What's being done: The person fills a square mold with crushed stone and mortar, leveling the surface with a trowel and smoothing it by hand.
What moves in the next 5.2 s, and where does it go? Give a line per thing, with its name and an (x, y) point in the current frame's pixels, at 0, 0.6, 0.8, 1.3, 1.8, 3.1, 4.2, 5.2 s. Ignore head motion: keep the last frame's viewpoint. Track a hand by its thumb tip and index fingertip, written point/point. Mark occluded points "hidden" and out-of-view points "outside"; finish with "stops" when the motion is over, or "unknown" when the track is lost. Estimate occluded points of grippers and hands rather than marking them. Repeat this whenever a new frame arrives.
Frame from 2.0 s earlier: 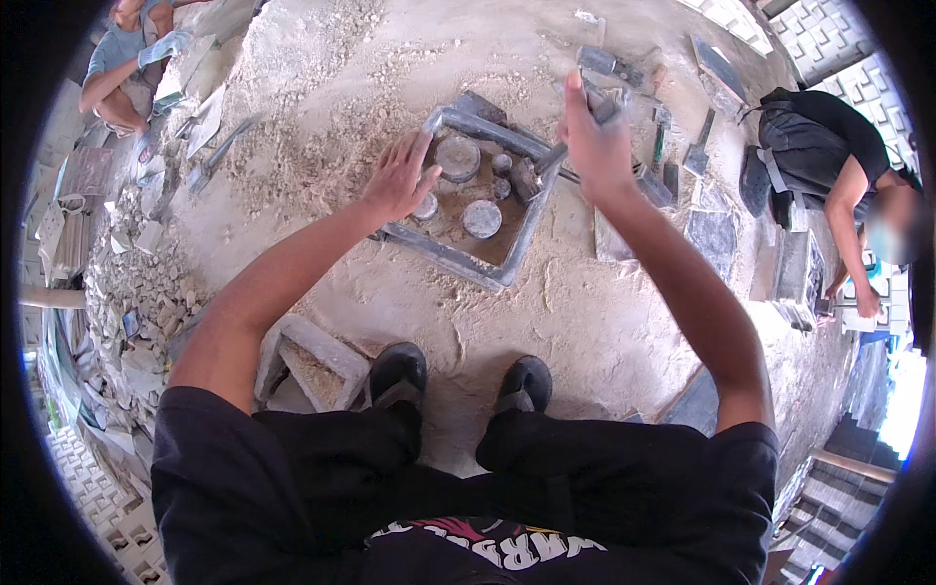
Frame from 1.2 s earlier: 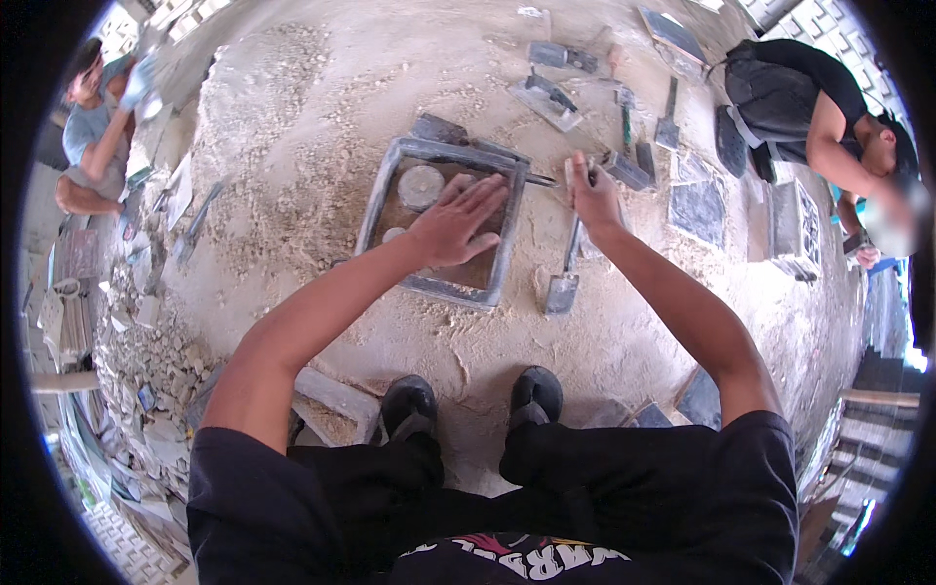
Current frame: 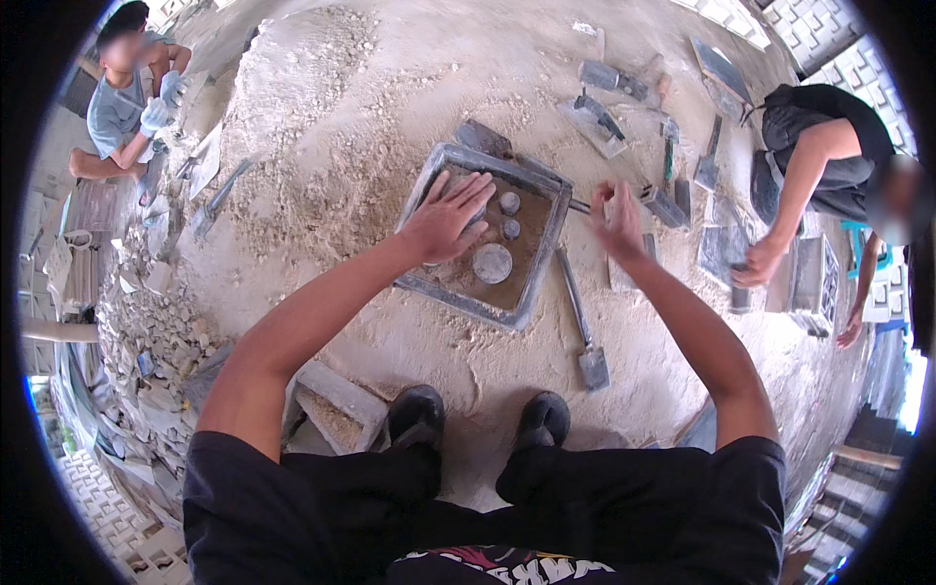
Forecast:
dark flat-bladed trowel: (494, 145) (494, 149) (477, 112) (406, 141) (396, 167) (498, 144) (563, 180) (340, 282)
left hand: (482, 225)/(491, 184) (461, 212)/(460, 177) (376, 210)/(360, 177) (364, 229)/(325, 214) (354, 190)/(327, 189) (432, 107)/(437, 119) (482, 192)/(486, 161) (302, 211)/(291, 218)
right hand: (594, 198)/(602, 188) (522, 169)/(536, 159) (501, 129)/(515, 120) (433, 145)/(433, 133) (408, 178)/(407, 166) (519, 157)/(544, 145) (580, 219)/(597, 219) (347, 314)/(360, 305)

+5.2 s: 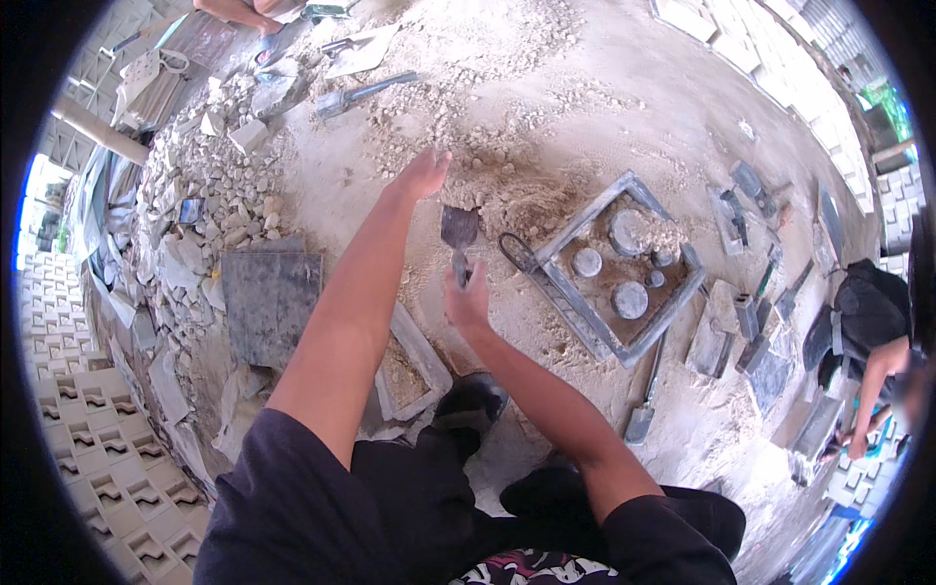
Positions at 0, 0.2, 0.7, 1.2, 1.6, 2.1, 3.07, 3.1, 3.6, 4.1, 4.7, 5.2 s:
dark flat-bladed trowel: (459, 238) (447, 199) (447, 180) (462, 127) (573, 145) (641, 282) (686, 283) (685, 283) (703, 283) (698, 269) (695, 273) (718, 299)
left hand: (452, 152)/(429, 151) (440, 148)/(420, 144) (457, 129)/(439, 117) (431, 76)/(437, 75) (515, 71)/(561, 79) (590, 192)/(623, 215) (613, 312)/(629, 293) (610, 311)/(629, 295) (619, 323)/(631, 313) (648, 291)/(642, 267) (641, 233)/(640, 213) (663, 284)/(671, 262)
right hand: (447, 271)/(461, 269) (436, 221)/(450, 215) (433, 192)/(448, 188) (448, 160)/(464, 157) (578, 192)/(585, 186) (644, 337)/(658, 316) (679, 344)/(694, 327) (679, 343)/(694, 326) (691, 333)/(705, 319) (700, 323)/(716, 298) (710, 324)/(714, 295) (727, 351)/(735, 337)

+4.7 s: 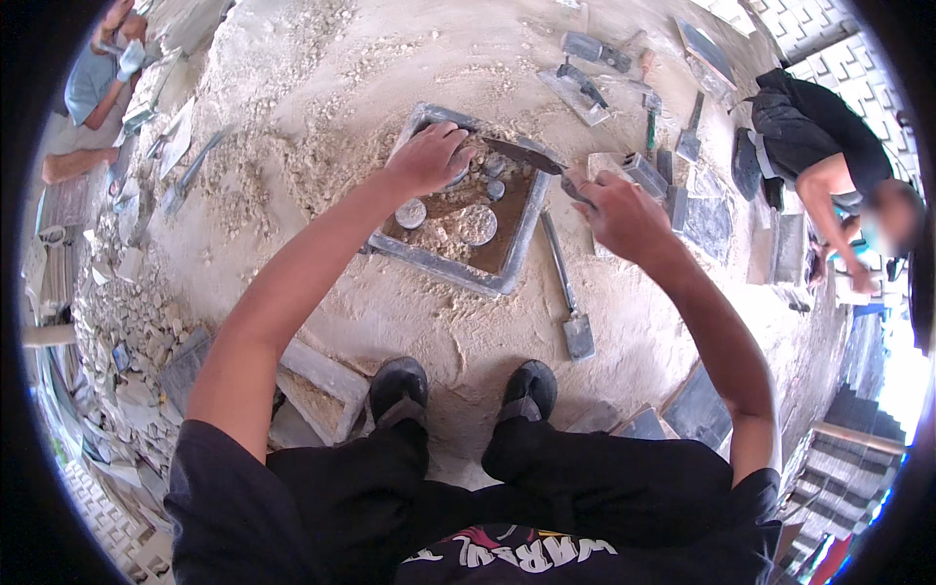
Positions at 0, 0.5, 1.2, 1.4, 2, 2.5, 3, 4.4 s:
dark flat-bladed trowel: (538, 161) (568, 174) (586, 173) (584, 169) (581, 163) (552, 166) (362, 283) (311, 209)
left hand: (470, 153)/(464, 134) (519, 190)/(520, 164) (519, 172)/(526, 165) (518, 170)/(522, 167) (524, 169)/(517, 166) (492, 180)/(491, 172) (310, 154)/(307, 149) (279, 162)/(282, 158)
right hand: (583, 205)/(575, 173) (607, 224)/(614, 204) (615, 223)/(623, 210) (609, 219)/(616, 210) (604, 221)/(613, 206) (566, 215)/(571, 230) (403, 341)/(412, 322) (305, 244)/(322, 241)

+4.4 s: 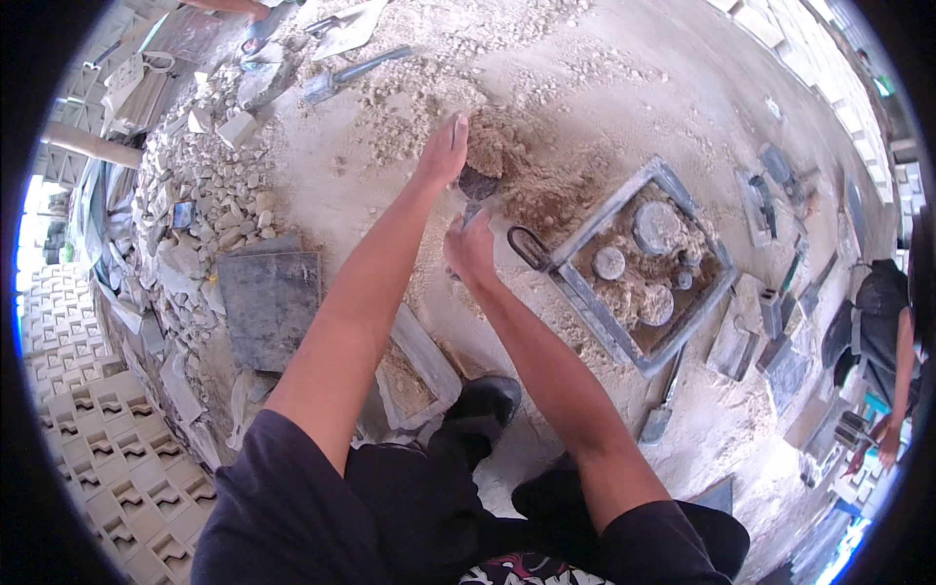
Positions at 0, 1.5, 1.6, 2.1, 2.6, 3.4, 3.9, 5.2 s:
dark flat-bladed trowel: (477, 184) (656, 262) (657, 262) (690, 292) (706, 304) (723, 277) (732, 209) (700, 209)
left hand: (464, 119)/(462, 114) (645, 184)/(641, 166) (647, 195)/(642, 166) (636, 259)/(641, 205) (682, 254)/(686, 200) (638, 237)/(649, 186) (594, 168)/(592, 187) (590, 182)/(581, 199)
right hand: (455, 217)/(472, 222) (634, 327)/(658, 304) (628, 333)/(656, 307) (667, 350)/(685, 332) (680, 359)/(693, 344) (698, 329)/(712, 320) (720, 237)/(725, 238) (692, 240)/(687, 235)

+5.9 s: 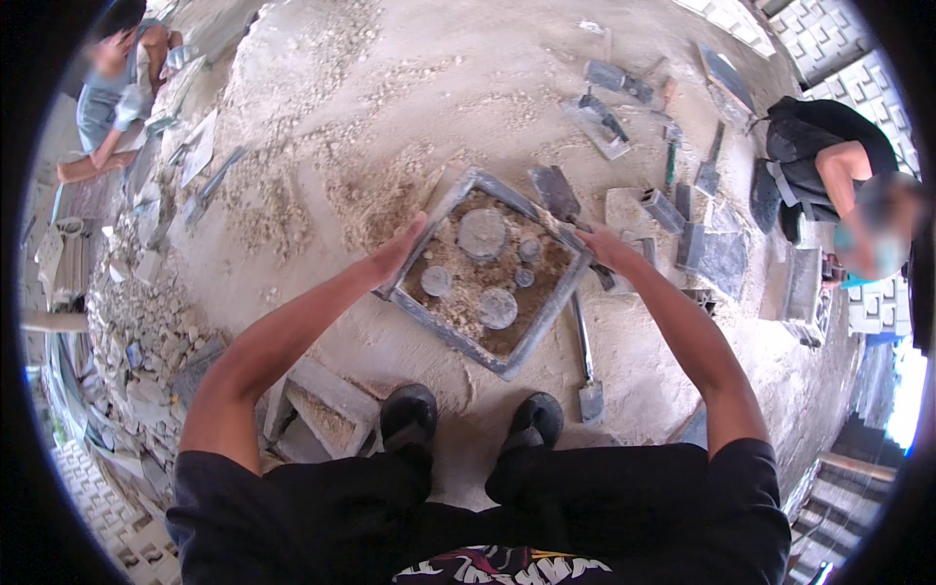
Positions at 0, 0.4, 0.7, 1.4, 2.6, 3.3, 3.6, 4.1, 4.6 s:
dark flat-bladed trowel: (563, 206) (577, 231) (576, 207) (417, 200) (559, 272) (573, 184) (523, 177) (420, 217) (448, 159)
square metal mold with round inserts: (488, 272) (501, 298) stops
left hand: (420, 218)/(433, 232) (436, 242)/(449, 255) (417, 230)/(413, 203) (380, 193)/(370, 177) (518, 305)/(547, 270) (402, 200)/(384, 170) (404, 250)/(375, 210) (410, 224)/(388, 192) (394, 158)/(388, 129)
right hand: (572, 244)/(568, 233) (584, 260)/(586, 260) (587, 227)/(605, 225) (433, 199)/(449, 185) (579, 298)/(598, 275) (590, 197)/(618, 206) (535, 172)/(565, 176) (424, 211)/(449, 202) (464, 155)/(493, 157)

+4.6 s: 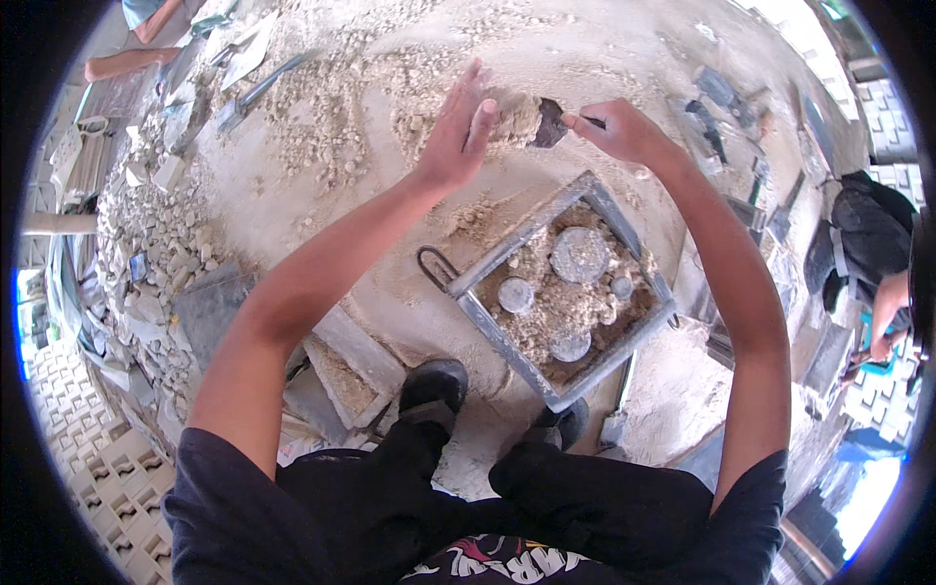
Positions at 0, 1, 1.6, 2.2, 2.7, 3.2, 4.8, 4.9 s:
dark flat-bladed trowel: (544, 123) (645, 179) (477, 118) (585, 138) (647, 299) (650, 185) (596, 202) (570, 257)
left hand: (493, 107)/(487, 70) (486, 128)/(470, 105) (434, 107)/(415, 89) (553, 115)/(554, 74) (599, 330)/(641, 314) (457, 126)/(453, 101) (527, 129)/(515, 84) (518, 184)/(511, 141)
right hand: (566, 125)/(592, 135) (658, 191)/(679, 206) (485, 121)/(510, 128) (602, 150)/(631, 171) (670, 315)/(693, 312) (668, 195)/(686, 209) (616, 228)/(643, 242) (594, 279)/(624, 272)

